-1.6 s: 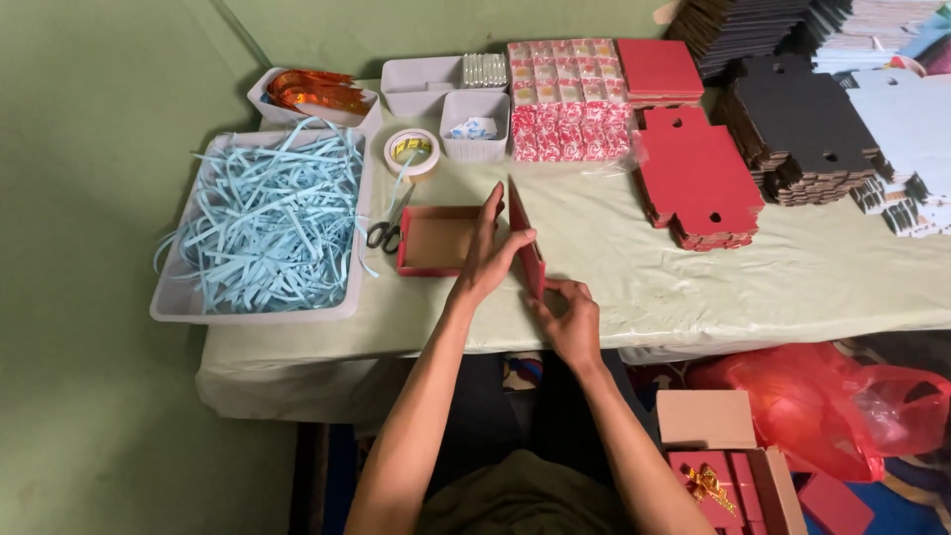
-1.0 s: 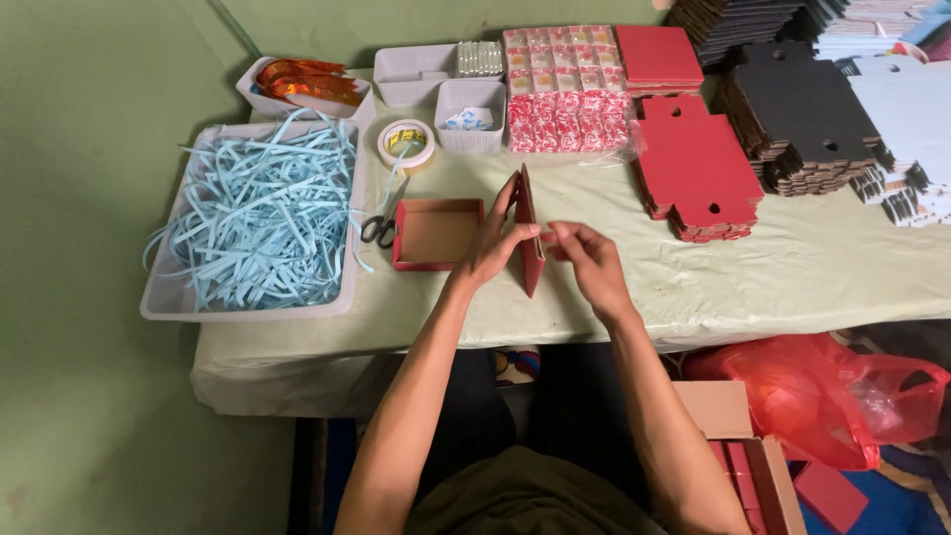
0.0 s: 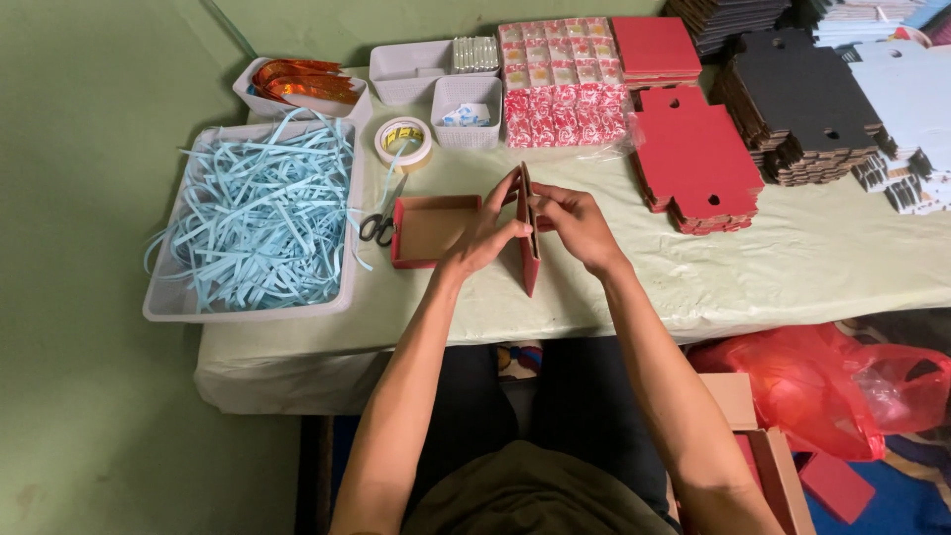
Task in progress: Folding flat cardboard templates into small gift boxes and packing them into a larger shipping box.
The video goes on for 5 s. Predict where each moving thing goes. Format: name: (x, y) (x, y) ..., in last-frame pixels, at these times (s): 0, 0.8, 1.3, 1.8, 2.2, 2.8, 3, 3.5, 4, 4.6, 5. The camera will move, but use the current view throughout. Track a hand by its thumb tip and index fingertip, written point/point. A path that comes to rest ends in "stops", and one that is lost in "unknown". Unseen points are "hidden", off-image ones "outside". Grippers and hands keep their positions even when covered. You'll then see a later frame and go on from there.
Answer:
red cardboard box sleeve: (529, 229) (527, 234) (530, 237) (534, 229) (541, 233) (545, 235) (544, 237) (555, 239) (560, 238) (558, 242) (551, 267)
left hand: (533, 232)/(520, 169) (525, 239)/(516, 171) (527, 259)/(516, 189) (568, 277)/(520, 189) (566, 277)/(530, 196) (547, 263)/(544, 231) (545, 265)/(541, 235) (537, 260)/(504, 223) (548, 266)/(515, 226) (557, 268)/(505, 220) (500, 249)/(500, 219)
right hand: (527, 200)/(522, 188) (532, 204)/(525, 212) (537, 187)/(531, 198) (543, 190)/(529, 183) (564, 173)/(534, 195) (581, 167)/(553, 215) (588, 172)/(553, 216) (620, 208)/(585, 222) (617, 210)/(583, 220) (617, 223)/(583, 230) (580, 271)/(581, 275)

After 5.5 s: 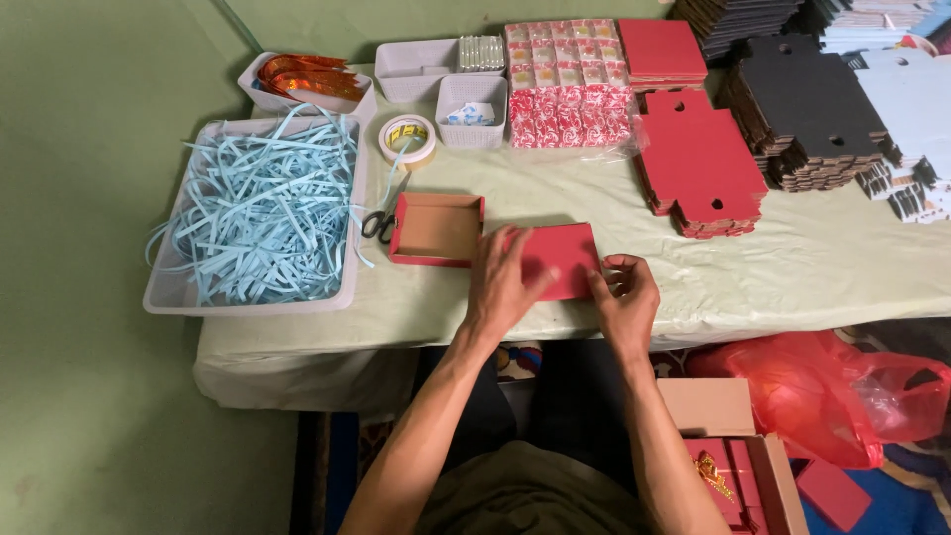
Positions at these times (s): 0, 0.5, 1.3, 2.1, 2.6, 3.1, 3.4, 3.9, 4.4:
red cardboard box sleeve: (553, 262) (553, 266) (443, 329) (453, 256) stops
red cardboard tray with brown interior: (437, 229) (437, 229) (439, 231) (567, 242) (559, 244) (549, 255) stops
left hand: (552, 271)/(532, 231) (563, 324)/(564, 222) (448, 389)/(440, 287) (455, 315)/(467, 215) (474, 303)/(478, 213) (477, 302)/(479, 213) (475, 303)/(479, 214) stops
right hand: (591, 274)/(608, 264) (614, 269)/(623, 266) (479, 251)/(495, 226) (569, 274)/(603, 214) (514, 286)/(531, 207) (507, 296)/(521, 218) (507, 298)/(514, 219) (512, 299)/(513, 223) (521, 302)/(515, 224)

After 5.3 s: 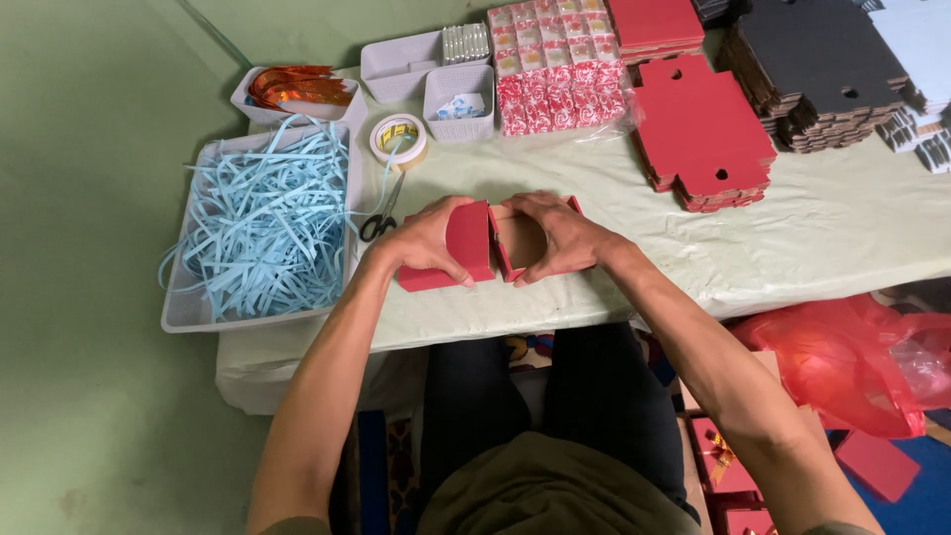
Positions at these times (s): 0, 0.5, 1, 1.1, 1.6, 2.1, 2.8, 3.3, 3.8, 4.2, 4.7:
left hand: (470, 290)/(469, 202) (477, 297)/(483, 207) (473, 301)/(486, 213) (474, 299)/(486, 213) (483, 296)/(485, 212) (479, 296)/(484, 208) (478, 255)/(440, 185) (417, 219)/(406, 214) (434, 233)/(410, 215) (432, 241)/(410, 218) (434, 242)/(411, 218)
right hand: (524, 289)/(509, 210) (523, 293)/(508, 214) (515, 289)/(502, 213) (513, 288)/(502, 212) (506, 292)/(499, 211) (501, 293)/(500, 211) (539, 213)/(568, 176) (571, 203)/(571, 192) (568, 219)/(572, 195) (575, 227)/(578, 200) (575, 229)/(577, 202)

